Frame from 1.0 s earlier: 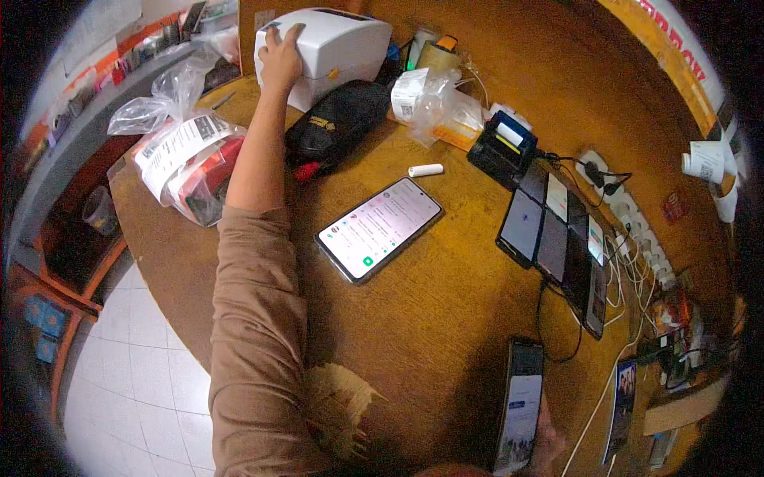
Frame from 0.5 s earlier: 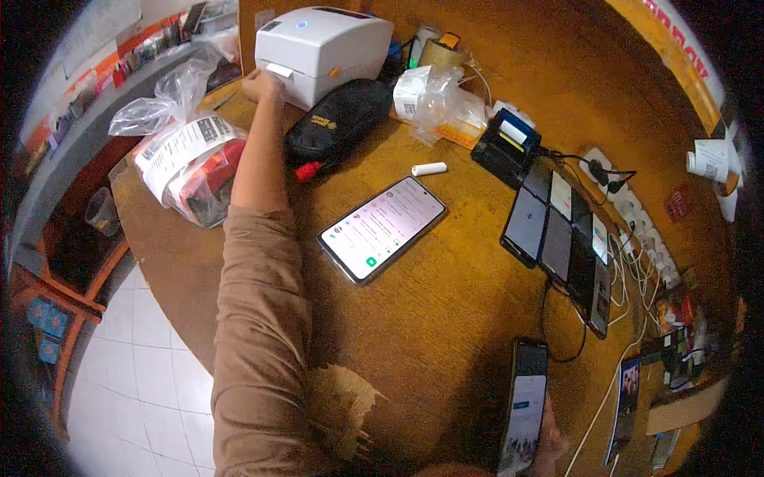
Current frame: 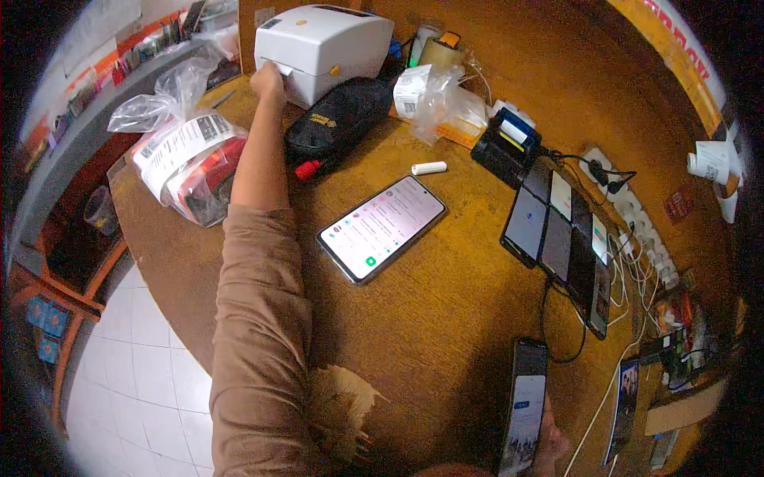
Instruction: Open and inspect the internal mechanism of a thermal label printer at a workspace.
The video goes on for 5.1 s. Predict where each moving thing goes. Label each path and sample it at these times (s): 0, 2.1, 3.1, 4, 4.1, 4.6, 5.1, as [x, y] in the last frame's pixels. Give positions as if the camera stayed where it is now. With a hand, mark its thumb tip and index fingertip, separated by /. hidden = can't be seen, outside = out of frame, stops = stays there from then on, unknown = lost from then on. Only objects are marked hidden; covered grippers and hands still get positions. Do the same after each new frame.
white thermal label printer: [325, 51] [325, 51] [325, 51] [325, 51] [325, 51] [325, 51] [339, 58]
white label paper roll: [282, 70] [290, 74] [279, 78] hidden hidden hidden [320, 48]
black smartphone showing a web page with photo: hidden hidden [515, 405] [486, 403] [480, 393] [490, 389] [489, 383]
left hand: [269, 61]/[275, 69] [278, 67]/[278, 71] [270, 76]/[262, 82] [218, 8]/[220, 5] [215, 22]/[220, 19] [264, 76]/[272, 83] [288, 75]/[293, 80]

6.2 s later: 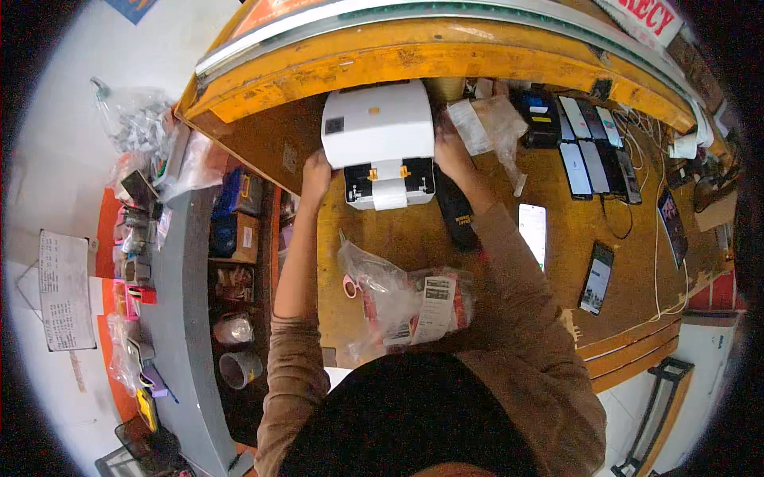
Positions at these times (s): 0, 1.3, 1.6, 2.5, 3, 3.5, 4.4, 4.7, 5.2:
left hand: [324, 155]/[330, 159] [314, 72]/[320, 73] [314, 103]/[317, 102] [373, 185]/[366, 186] [372, 179]/[361, 173] stops
right hand: [424, 135]/[427, 137] [437, 55]/[443, 45] [435, 82]/[441, 71] [407, 177]/[405, 166] [404, 176]/[404, 167] [399, 169]/[409, 167] [400, 174]/[405, 169] [402, 173]/[408, 167] [394, 172]/[407, 167]

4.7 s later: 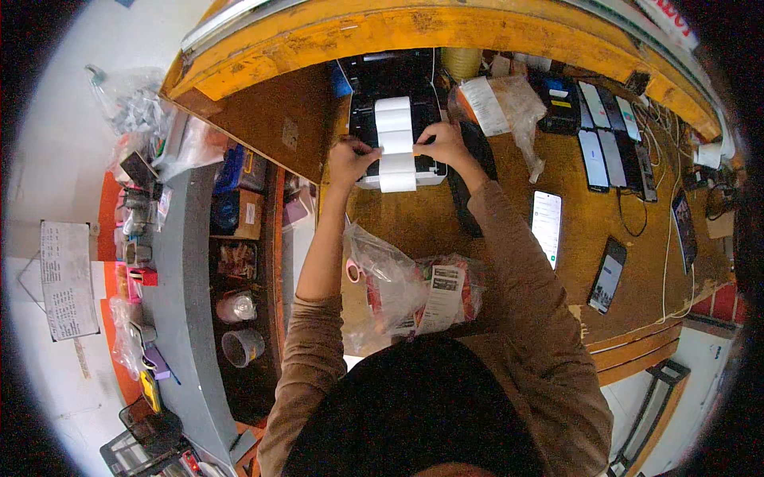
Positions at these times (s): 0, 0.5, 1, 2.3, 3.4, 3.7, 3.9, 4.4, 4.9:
left hand: [382, 151]/[369, 151] [383, 153]/[374, 152] [388, 152]/[378, 154] [389, 178]/[375, 168] [382, 151]/[361, 143] [384, 152]/[364, 145] [383, 153]/[364, 147] [371, 154]/[362, 149] [367, 153]/[360, 149]
right hand: [414, 152]/[421, 145] [406, 151]/[420, 145] [408, 150]/[418, 143] [418, 180]/[421, 163] [414, 149]/[435, 125] [414, 149]/[432, 123] [418, 148]/[433, 126] [426, 147]/[437, 130] [426, 145]/[436, 133]

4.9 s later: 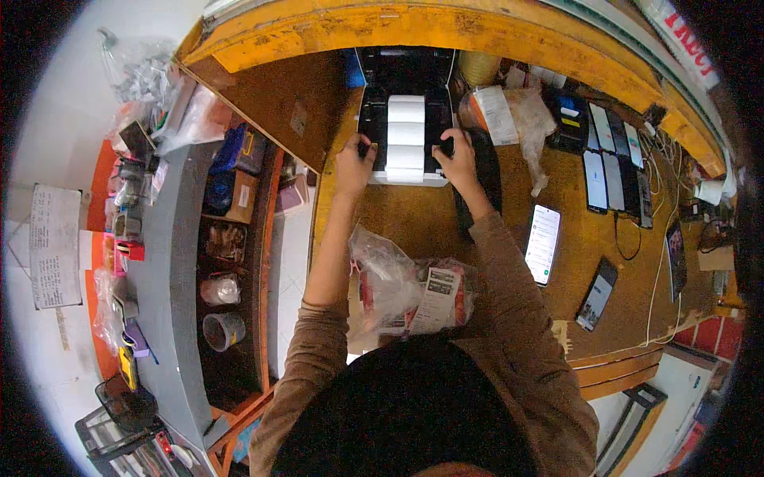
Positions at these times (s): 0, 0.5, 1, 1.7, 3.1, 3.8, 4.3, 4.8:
left hand: [374, 148]/[367, 143] [394, 163]/[385, 161] [370, 123]/[375, 130] [381, 159]/[390, 150] [395, 179]/[393, 187] [393, 185]/[393, 173] stops
right hand: [433, 146]/[445, 136] [422, 166]/[431, 159] [429, 145]/[427, 132] [410, 172]/[412, 161] [416, 182]/[417, 165] [420, 193]/[415, 177] [419, 185]/[416, 176] [413, 183]/[407, 169]

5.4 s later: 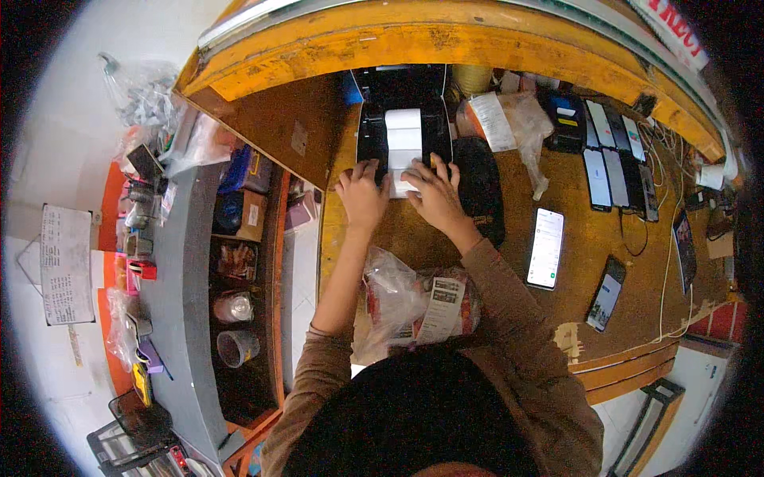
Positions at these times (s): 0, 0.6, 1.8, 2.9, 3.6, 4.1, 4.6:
left hand: [385, 178]/[372, 163] [385, 178]/[375, 167] [383, 180]/[377, 173] [387, 182]/[382, 177] [390, 180]/[391, 171] [398, 188]/[393, 176] [394, 183]/[387, 167]
right hand: [411, 194]/[404, 177] [411, 194]/[402, 176] [411, 193]/[405, 177] [414, 194]/[406, 178] [414, 196]/[407, 179] [420, 189]/[423, 164] [420, 189]/[423, 164]

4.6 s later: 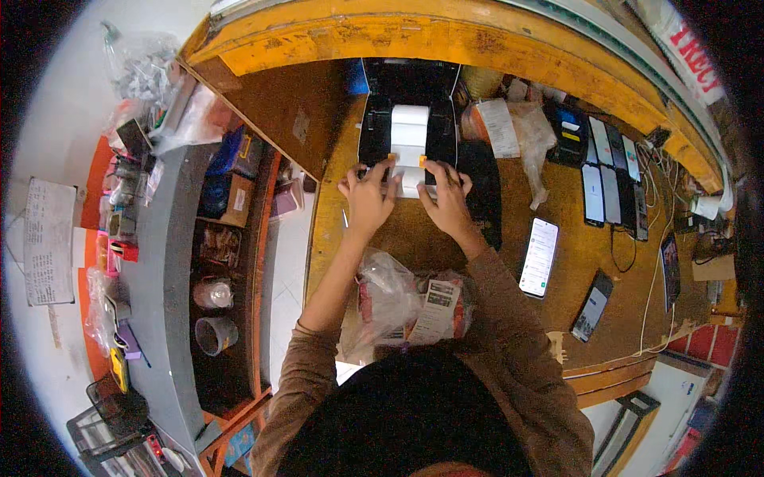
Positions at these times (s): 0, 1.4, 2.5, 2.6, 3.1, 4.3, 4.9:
left hand: [395, 179]/[389, 163] [385, 172]/[382, 163] [393, 187]/[393, 174] [393, 191]/[392, 177] [391, 191]/[391, 176] [394, 103]/[396, 92] [392, 107]/[392, 93]
right hand: [420, 188]/[426, 162] [419, 186]/[430, 158] [424, 193]/[424, 176] [424, 194]/[424, 179] [417, 194]/[419, 183] [425, 104]/[425, 90] [424, 112]/[426, 100]

